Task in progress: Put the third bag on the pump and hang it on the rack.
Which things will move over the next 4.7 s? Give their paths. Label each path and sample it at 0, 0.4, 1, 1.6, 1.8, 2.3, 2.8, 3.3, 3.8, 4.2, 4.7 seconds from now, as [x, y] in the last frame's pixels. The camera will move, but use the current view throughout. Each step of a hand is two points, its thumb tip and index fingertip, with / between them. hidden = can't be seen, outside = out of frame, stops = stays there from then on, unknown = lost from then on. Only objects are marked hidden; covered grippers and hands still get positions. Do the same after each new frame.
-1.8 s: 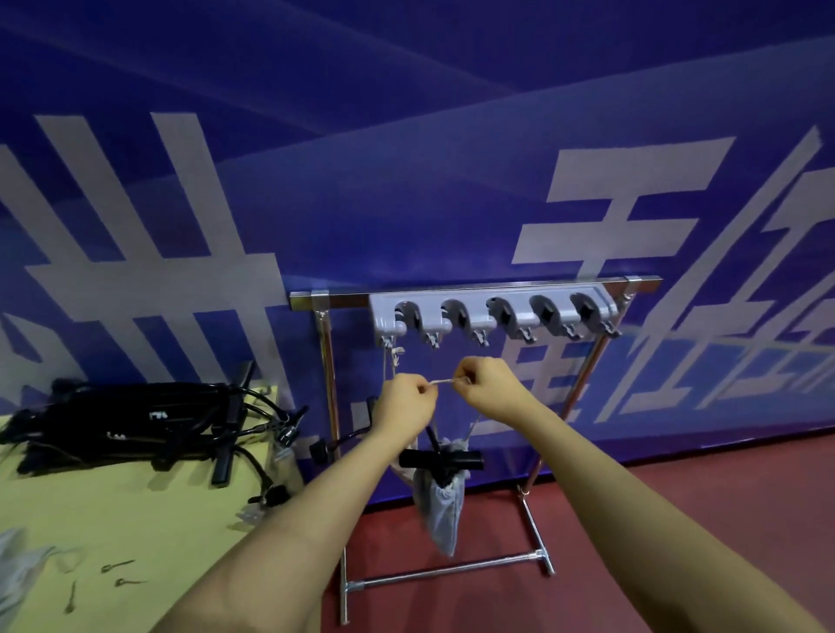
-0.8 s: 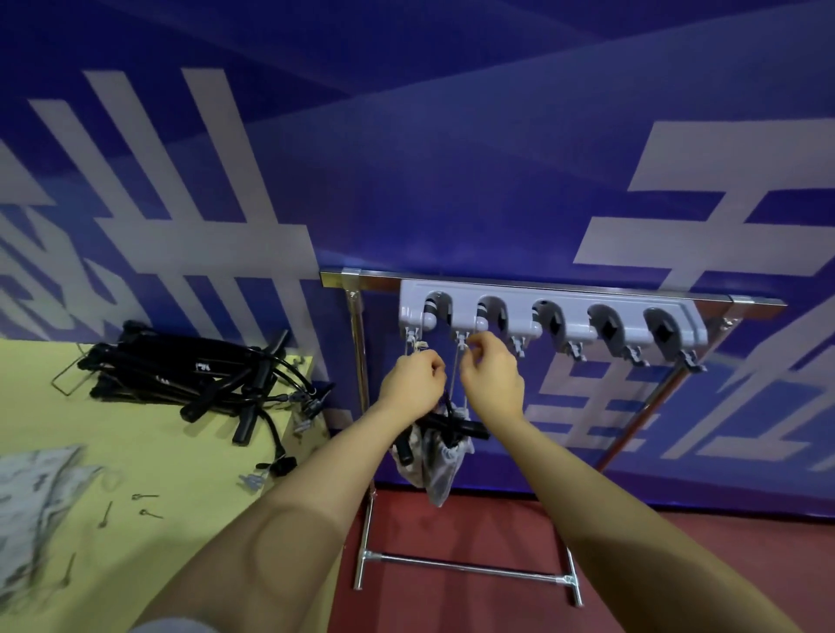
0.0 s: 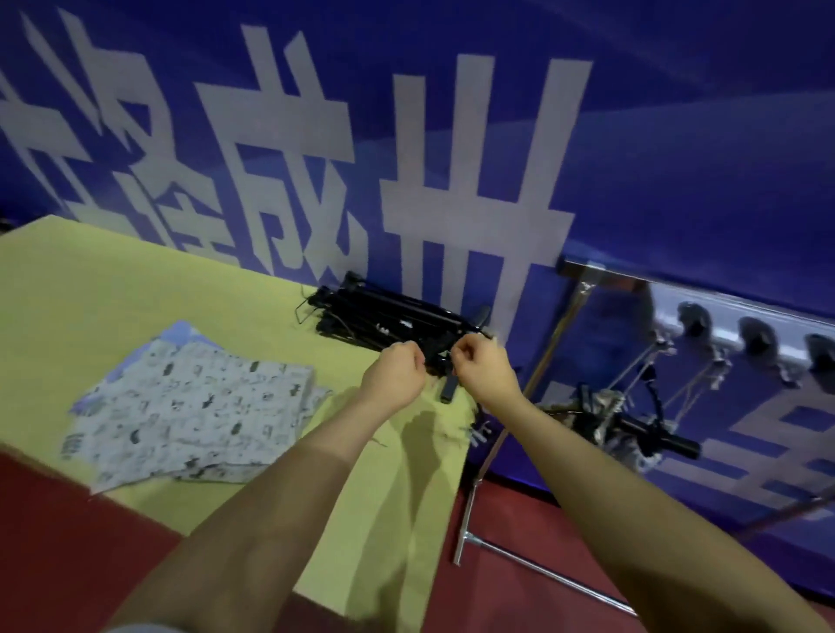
white animal-print drawstring bag: [209, 412] [209, 412] [201, 420] [191, 400] [191, 397] [203, 411] [189, 406] [238, 382] [284, 375] [305, 382] [300, 392]
black hand pump: [391, 320] [391, 320] [391, 320] [391, 320] [391, 320] [391, 320] [391, 320] [391, 320] [391, 320] [381, 315] [370, 301]
small metal inflation needle: [311, 466] [311, 466] [311, 466] [311, 466] [311, 466] [311, 472] [295, 395] [263, 322] hidden hidden hidden
left hand: [411, 359]/[417, 363] [285, 393]/[285, 395] [279, 391]/[273, 386] [237, 380]/[267, 345] [232, 386]/[268, 333] [244, 426]/[273, 369] [230, 395]/[261, 334] [218, 327]/[241, 263] [255, 327]/[267, 279] [301, 316]/[304, 279] [286, 321]/[297, 287]
right hand: [451, 352]/[448, 363] [331, 373]/[323, 369] [287, 377]/[284, 382] [284, 348]/[277, 347] [291, 344]/[282, 338] [300, 458]/[326, 457] [292, 397]/[289, 401] [265, 327]/[261, 325] [326, 320]/[326, 311] [373, 336]/[383, 319] [364, 320]/[374, 299]

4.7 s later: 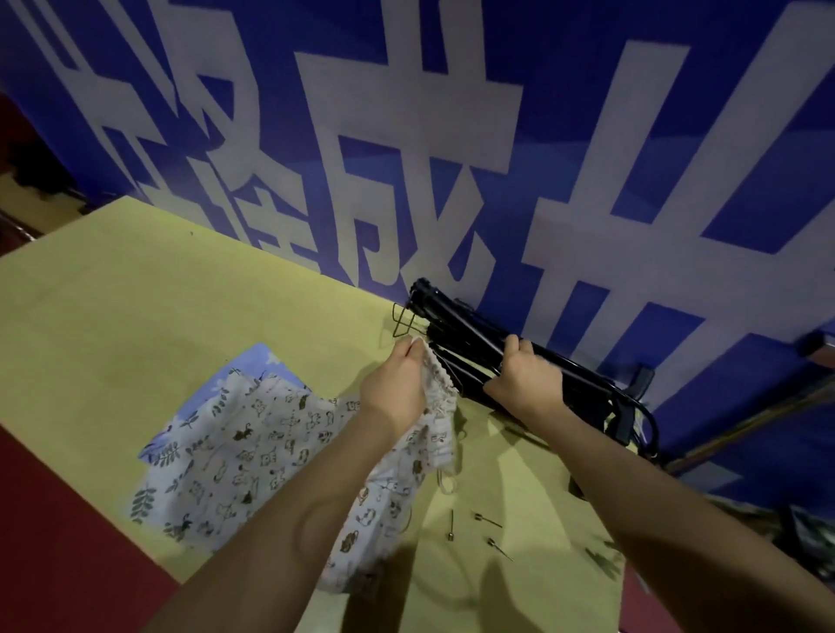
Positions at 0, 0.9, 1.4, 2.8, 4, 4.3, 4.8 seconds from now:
white animal-print drawstring bag: [404, 457] [377, 489] [373, 485] [373, 489] [359, 486] [368, 465] [394, 453]
black hand pump: [502, 352] [536, 432] [512, 440] [473, 407] [421, 336] [420, 345] [425, 330]
left hand: [403, 383]/[415, 334] [372, 411]/[379, 324] [343, 384]/[355, 371] [434, 410]/[419, 378] [399, 389]/[390, 354] [333, 353]/[349, 327] [329, 403]/[348, 338]
right hand: [496, 380]/[509, 351] [538, 456]/[550, 407] [529, 472]/[537, 427] [478, 414]/[466, 375] [404, 337]/[420, 334] [409, 339]/[424, 337] [413, 324]/[433, 308]

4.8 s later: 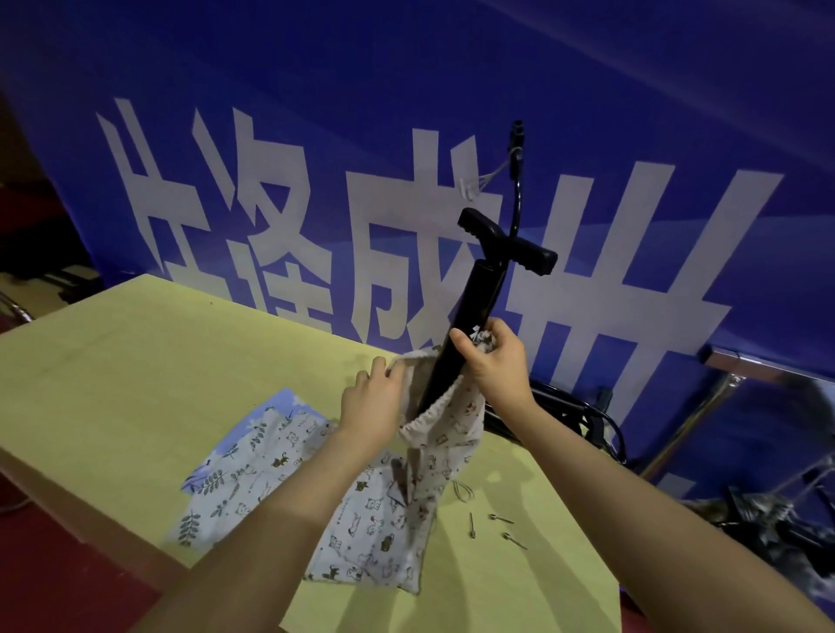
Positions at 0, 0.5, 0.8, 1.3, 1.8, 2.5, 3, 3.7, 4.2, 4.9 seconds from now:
white animal-print drawstring bag: [438, 431] [433, 435] [433, 445] [456, 444] [465, 446] [494, 448] [493, 463] [509, 455] [619, 479] outside
black hand pump: [467, 326] [447, 339] [428, 363] [450, 358] [479, 342] [523, 346] [532, 354] [531, 317] [616, 314] outside
left hand: [383, 402]/[396, 353] [397, 335]/[403, 310] [400, 360]/[438, 300] [431, 340]/[451, 303] [461, 335]/[464, 306] [508, 338]/[510, 308] [514, 359]/[508, 307] [511, 341]/[499, 287] [607, 330]/[552, 305] outside
right hand: [454, 329]/[464, 321] [428, 374]/[443, 360] [420, 403]/[441, 402] [461, 371]/[459, 381] [505, 344]/[497, 350] [548, 330]/[523, 316] [545, 283]/[528, 291] [546, 171]/[542, 225] [642, 136]/[642, 210] outside

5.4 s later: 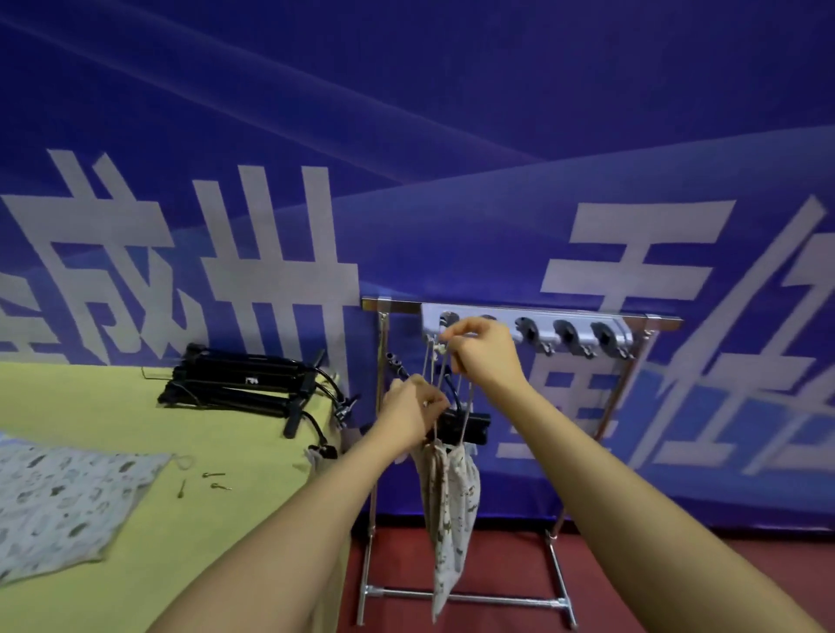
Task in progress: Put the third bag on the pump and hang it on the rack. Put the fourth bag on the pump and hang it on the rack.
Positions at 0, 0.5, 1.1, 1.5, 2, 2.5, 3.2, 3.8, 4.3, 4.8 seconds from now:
white animal-print drawstring bag: [449, 516] [501, 546] [462, 558] [487, 531] [475, 472] [470, 481] [490, 481] stops
black hand pump: [457, 428] [533, 458] [509, 478] [515, 451] [522, 406] [517, 405] [454, 414] hidden hidden hidden
white animal-print drawstring bag: [65, 502] [65, 502] [65, 502] [65, 502] [65, 502] [65, 502] [65, 502] [67, 557] [72, 565] [83, 536]
left hand: [447, 401]/[445, 406] [512, 429]/[507, 413] [495, 428]/[504, 437] [486, 397]/[497, 403] [492, 364]/[504, 366] [474, 355]/[478, 354] [261, 382]/[271, 381] [111, 488]/[108, 491] [112, 477]/[114, 469] [102, 445]/[128, 418]
right hand: [458, 346]/[444, 346] [528, 382]/[500, 361] [513, 368]/[520, 387] [516, 365]/[532, 371] [517, 346]/[517, 353] [500, 348]/[505, 355] [294, 381]/[295, 389] [159, 477]/[148, 474] [137, 462]/[133, 469] [136, 421]/[132, 421]

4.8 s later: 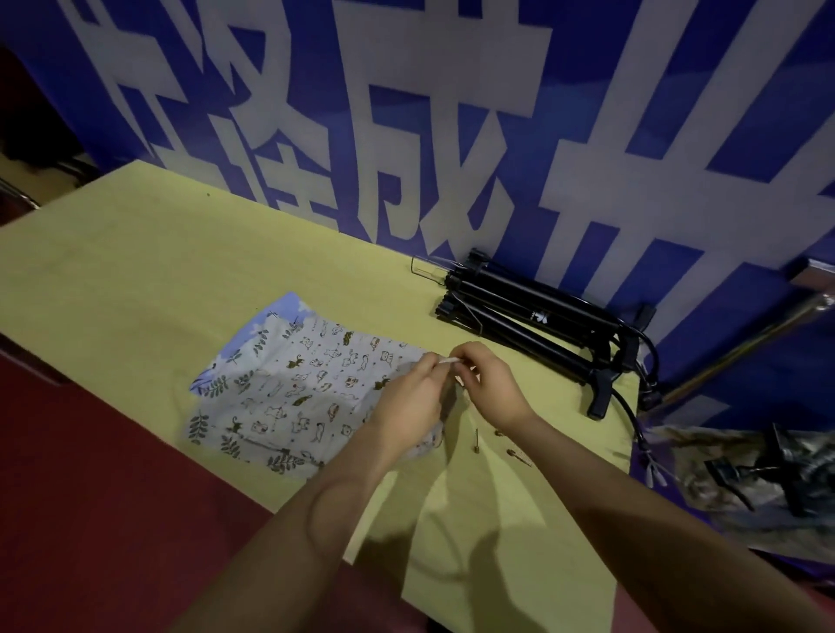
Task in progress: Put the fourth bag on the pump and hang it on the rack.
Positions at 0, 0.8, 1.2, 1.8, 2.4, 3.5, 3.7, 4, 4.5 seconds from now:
white animal-print drawstring bag: [333, 392] [340, 400] [351, 377] [404, 365] [397, 372] [385, 381] [386, 380] [387, 388] [368, 381]
black hand pump: [522, 345] [522, 345] [522, 345] [522, 345] [519, 333] [553, 314] [561, 321] [552, 348] [515, 378]
small metal inflation needle: [518, 457] [516, 447] [461, 368] hidden hidden hidden hidden hidden hidden
left hand: [430, 387]/[449, 357] [435, 417]/[456, 346] [418, 375]/[452, 304] [392, 331]/[415, 258] [455, 323]/[460, 280] [461, 343]/[456, 296] [451, 353]/[458, 287] [439, 348]/[431, 270] [469, 387]/[479, 299]
right hand: [457, 362]/[450, 359] [508, 441]/[509, 444] [448, 366]/[448, 366] [446, 311]/[447, 288] [525, 347]/[529, 324] [562, 351]/[552, 323] [572, 363]/[561, 343] [565, 389]/[552, 362] [529, 388]/[518, 360]

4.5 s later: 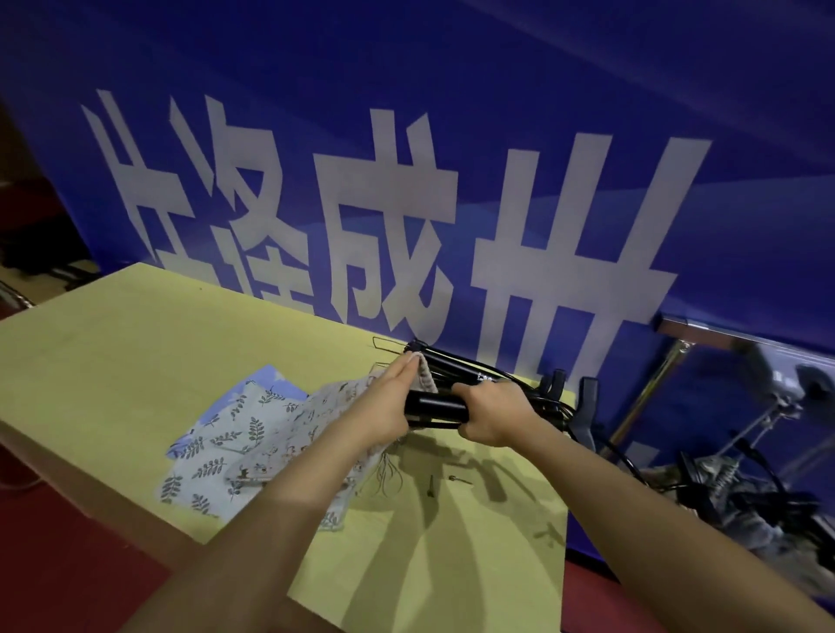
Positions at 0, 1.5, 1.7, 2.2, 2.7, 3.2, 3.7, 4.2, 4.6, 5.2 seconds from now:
white animal-print drawstring bag: [333, 431] [404, 415] [400, 413] [370, 423] [366, 433] [385, 409] [398, 422] [375, 415] [382, 401] [405, 421]
black hand pump: [450, 410] [409, 296] [411, 299] [384, 338] [336, 350] [349, 316] [365, 364] [377, 378] [416, 395] [459, 320]
left hand: [413, 419]/[418, 347] [402, 345]/[394, 323] [397, 352]/[392, 321] [319, 374]/[318, 312] [314, 365]/[335, 296] [349, 323]/[348, 294] [380, 308]/[368, 330] [428, 304]/[403, 298] [432, 280]/[427, 303] [434, 287]/[436, 298]
right hand: [461, 417]/[453, 396] [421, 315]/[409, 305] [395, 298]/[415, 288] [369, 346]/[395, 336] [355, 380]/[364, 364] [415, 331]/[413, 331] [432, 317]/[433, 327] [402, 249]/[389, 252] [374, 199]/[397, 246] [438, 128]/[446, 181]

